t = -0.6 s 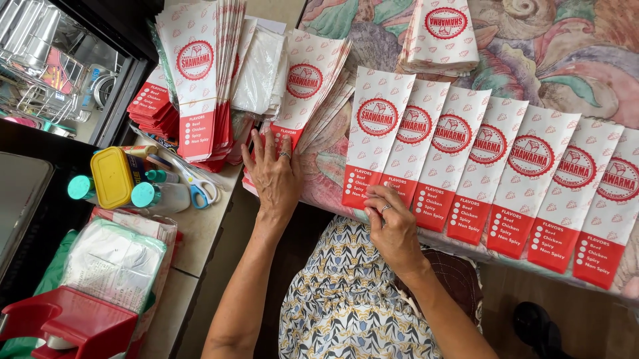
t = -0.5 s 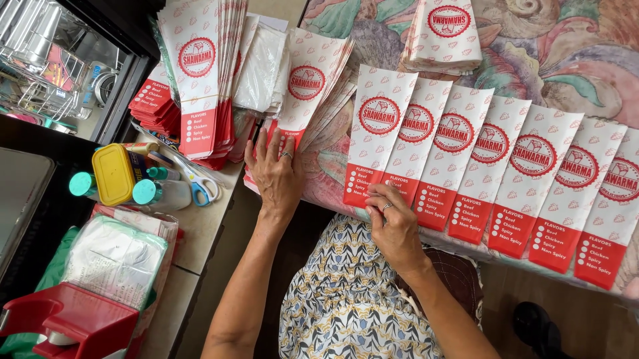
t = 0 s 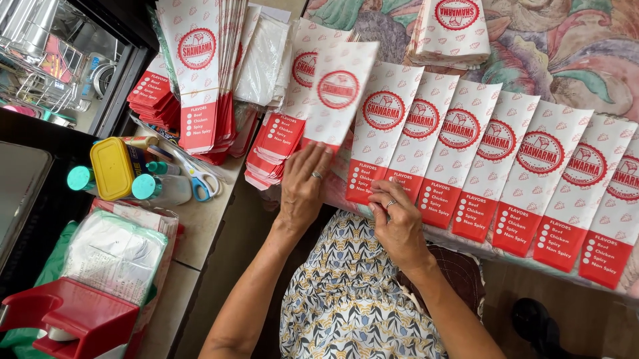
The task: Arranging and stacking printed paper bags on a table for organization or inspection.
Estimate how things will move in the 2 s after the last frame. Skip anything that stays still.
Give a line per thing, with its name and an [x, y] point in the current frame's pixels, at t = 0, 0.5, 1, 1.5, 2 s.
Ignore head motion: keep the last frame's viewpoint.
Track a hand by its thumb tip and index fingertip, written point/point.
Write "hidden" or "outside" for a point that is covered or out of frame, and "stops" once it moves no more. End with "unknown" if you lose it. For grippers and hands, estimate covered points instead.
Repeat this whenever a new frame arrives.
red and white shawarma paper bag: [334, 103] [353, 118] [348, 116] [353, 118] [353, 116]
left hand: [328, 165]/[331, 150] [358, 208]/[338, 159] [327, 197]/[331, 182] [324, 194]/[328, 175] [322, 184]/[320, 181]
right hand: [370, 203]/[369, 200] [370, 206]/[361, 193] [368, 206]/[357, 196] [328, 199]/[330, 191] [332, 189]/[335, 188]

